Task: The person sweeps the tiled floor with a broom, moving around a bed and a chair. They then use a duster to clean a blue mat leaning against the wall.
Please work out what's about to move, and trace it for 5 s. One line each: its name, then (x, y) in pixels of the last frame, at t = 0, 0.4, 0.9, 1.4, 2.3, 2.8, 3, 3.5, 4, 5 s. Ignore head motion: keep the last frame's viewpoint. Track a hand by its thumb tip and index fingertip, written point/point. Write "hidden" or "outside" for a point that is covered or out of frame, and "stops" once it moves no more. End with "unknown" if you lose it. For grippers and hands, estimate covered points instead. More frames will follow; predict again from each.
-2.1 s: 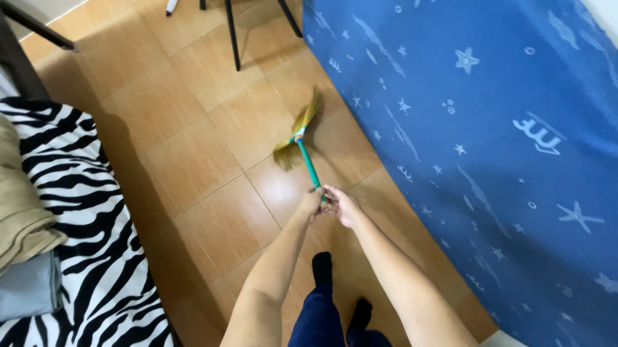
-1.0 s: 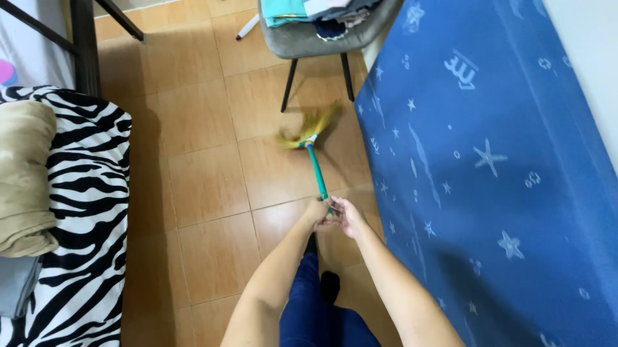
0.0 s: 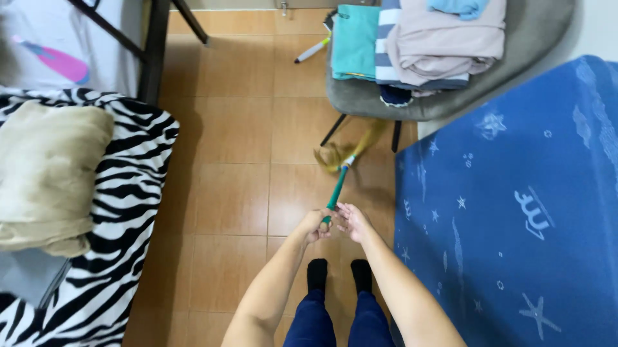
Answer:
grass broom with green handle: (345, 170) (313, 180) (281, 219) (249, 297) (218, 288) (236, 182) (246, 154) (215, 159) (200, 262) (209, 161)
left hand: (332, 211)/(335, 214) (324, 245)/(324, 242) (308, 289)/(306, 286) outside (224, 303)/(216, 298) (243, 203)/(237, 198) (250, 174)/(245, 170) (206, 180)/(199, 176) (181, 232)/(175, 233) (241, 253)/(229, 234)
right hand: (347, 204)/(336, 203) (331, 222)/(323, 225) (294, 255)/(296, 264) (259, 307)/(262, 311) (244, 277)/(240, 280) (258, 196)/(254, 198) (263, 169)/(260, 172) (236, 177)/(231, 179) (213, 236)/(206, 242) (248, 206)/(245, 210)

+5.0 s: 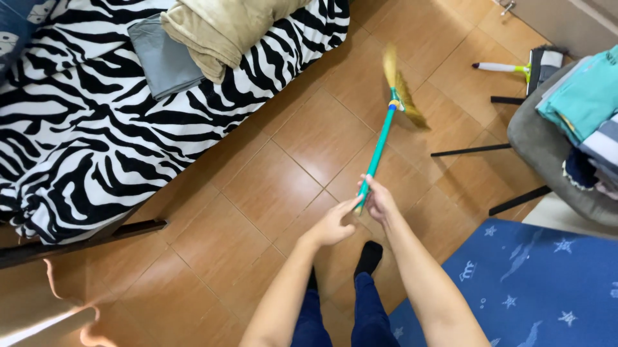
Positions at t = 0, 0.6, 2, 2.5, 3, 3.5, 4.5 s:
grass broom with green handle: (390, 114) (284, 156) (409, 99) (355, 101) (273, 164) (232, 206) (331, 118)
left hand: (350, 220)/(359, 196) (330, 232)/(326, 236) (402, 160)/(405, 161) (393, 187)/(392, 182) (339, 213)/(341, 211) (292, 237)/(295, 236) (370, 170)/(367, 173)
right hand: (369, 177)/(361, 177) (312, 223)/(316, 221) (402, 153)/(399, 151) (381, 164)/(374, 172) (330, 199)/(322, 202) (291, 233)/(282, 236) (375, 161)/(364, 165)

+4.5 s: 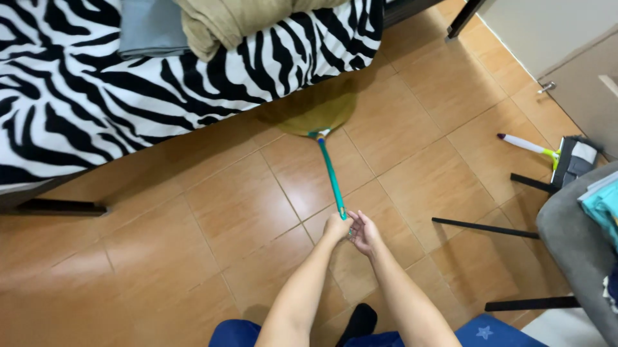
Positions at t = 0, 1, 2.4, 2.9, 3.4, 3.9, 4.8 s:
grass broom with green handle: (323, 147) (233, 164) (352, 116) (372, 103) (341, 100) (385, 74) (409, 65)
left hand: (351, 219)/(346, 222) (302, 228)/(289, 218) (361, 201)/(356, 192) (364, 173)/(362, 170) (363, 171)/(359, 160) (383, 137)/(381, 135) (397, 131)/(393, 126)
right hand: (359, 212)/(346, 211) (296, 209)/(291, 207) (378, 186)/(371, 181) (379, 174)/(372, 169) (363, 157)/(353, 154) (388, 143)/(379, 138) (417, 152)/(407, 146)

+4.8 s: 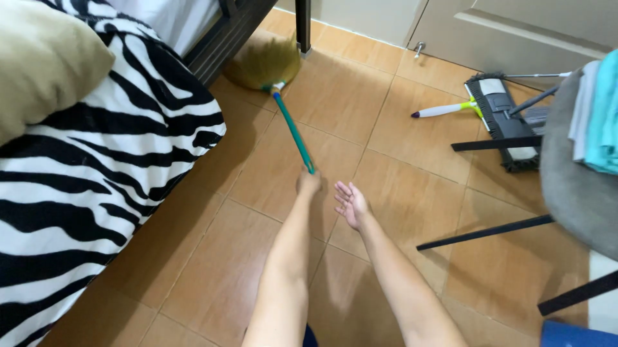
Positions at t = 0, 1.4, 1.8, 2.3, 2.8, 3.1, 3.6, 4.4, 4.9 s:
grass broom with green handle: (279, 100) (389, 142) (404, 89) (463, 140) (471, 38) (378, 49) outside outside outside
left hand: (317, 171)/(310, 167) (379, 187)/(385, 193) (448, 213)/(453, 222) (463, 196)/(471, 196) (510, 146)/(509, 149) (418, 109)/(421, 118) (379, 49)/(383, 54) outside outside
right hand: (351, 184)/(337, 181) (402, 203)/(381, 193) (416, 170)/(400, 160) (442, 212)/(430, 203) (468, 154)/(440, 149) (414, 107)/(406, 116) (408, 69)/(394, 72) outside outside

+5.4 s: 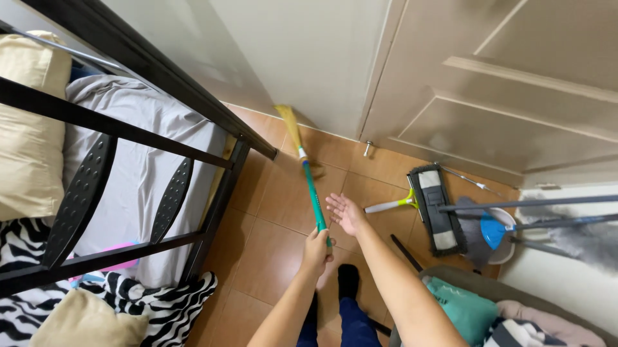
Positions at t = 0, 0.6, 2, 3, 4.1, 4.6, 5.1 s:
grass broom with green handle: (306, 168) (387, 171) (348, 234) (340, 322) outside outside outside
left hand: (326, 228)/(327, 231) (356, 219)/(361, 224) (364, 274)/(367, 278) outside outside outside outside
right hand: (342, 194)/(330, 194) (382, 224)/(372, 222) (373, 261)/(359, 258) outside/(351, 339) outside outside outside

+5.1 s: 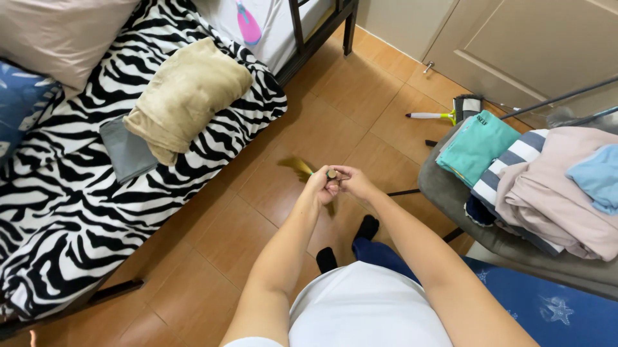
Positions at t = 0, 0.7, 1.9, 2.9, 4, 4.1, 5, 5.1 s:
grass broom with green handle: (319, 179) (370, 121) (415, 61) (422, 56) (430, 55) stops
left hand: (331, 166)/(333, 169) (379, 110)/(383, 114) (442, 11)/(449, 15) outside outside (483, 6)/(482, 9) (519, 158)/(521, 159) (521, 180)/(523, 182)
right hand: (337, 183)/(329, 168) (385, 117)/(381, 105) outside outside (478, 18)/(477, 18) (477, 37)/(480, 33) (503, 175)/(506, 175) (501, 197)/(505, 196)

